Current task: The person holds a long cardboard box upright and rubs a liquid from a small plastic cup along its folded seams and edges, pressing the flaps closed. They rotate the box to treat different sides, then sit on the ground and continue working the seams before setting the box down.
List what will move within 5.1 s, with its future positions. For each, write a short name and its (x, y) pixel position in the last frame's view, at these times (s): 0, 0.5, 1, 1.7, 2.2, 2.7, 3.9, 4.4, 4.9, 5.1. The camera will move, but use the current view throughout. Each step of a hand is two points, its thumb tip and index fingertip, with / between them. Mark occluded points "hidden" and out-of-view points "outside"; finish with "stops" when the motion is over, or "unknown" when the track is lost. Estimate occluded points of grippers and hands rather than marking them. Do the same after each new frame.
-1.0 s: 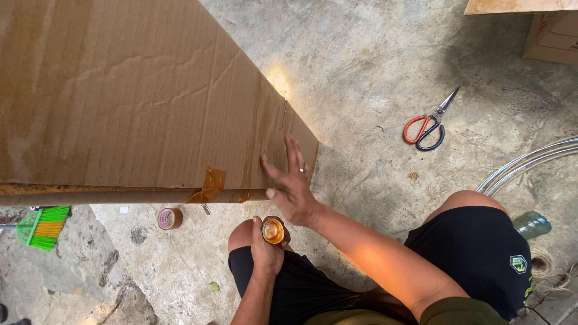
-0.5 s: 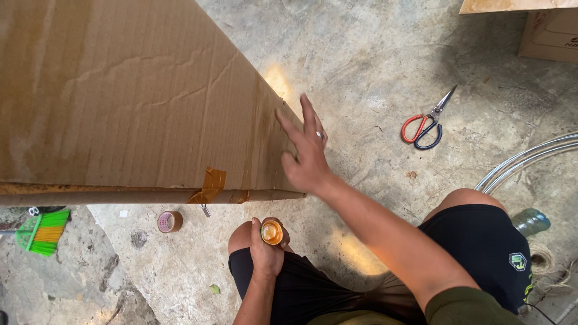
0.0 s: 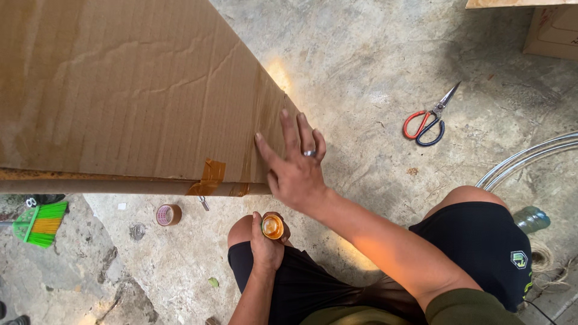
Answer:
small plastic cup of amber liquid: (273, 227) (271, 226) (273, 226) (274, 226) (268, 227) hidden (269, 224) (276, 216) (315, 212) (333, 220)
left hand: (252, 203)/(282, 208) (253, 199)/(283, 194) (252, 197)/(282, 193) (253, 204)/(281, 210) (253, 203)/(277, 191) (255, 203)/(283, 191) (250, 206)/(275, 205) (259, 194)/(284, 198) (293, 177)/(328, 197) (303, 186)/(351, 190)
right hand: (262, 155)/(239, 114) (250, 189)/(236, 158) (260, 180)/(249, 142) (262, 181)/(236, 122) (256, 197)/(238, 145) (257, 202)/(230, 166) (274, 199)/(259, 159) (308, 198)/(288, 171) (317, 236)/(335, 164) (323, 235)/(348, 178)

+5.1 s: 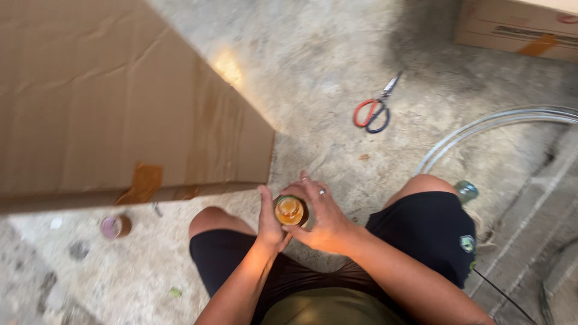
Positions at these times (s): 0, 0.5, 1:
small plastic cup of amber liquid: (290, 210) (479, 181) (453, 236)
left hand: (257, 180)/(306, 179) (280, 181)/(320, 194) (318, 228)/(314, 231)
right hand: (280, 226)/(299, 166) (448, 190)/(536, 174) (439, 228)/(498, 221)

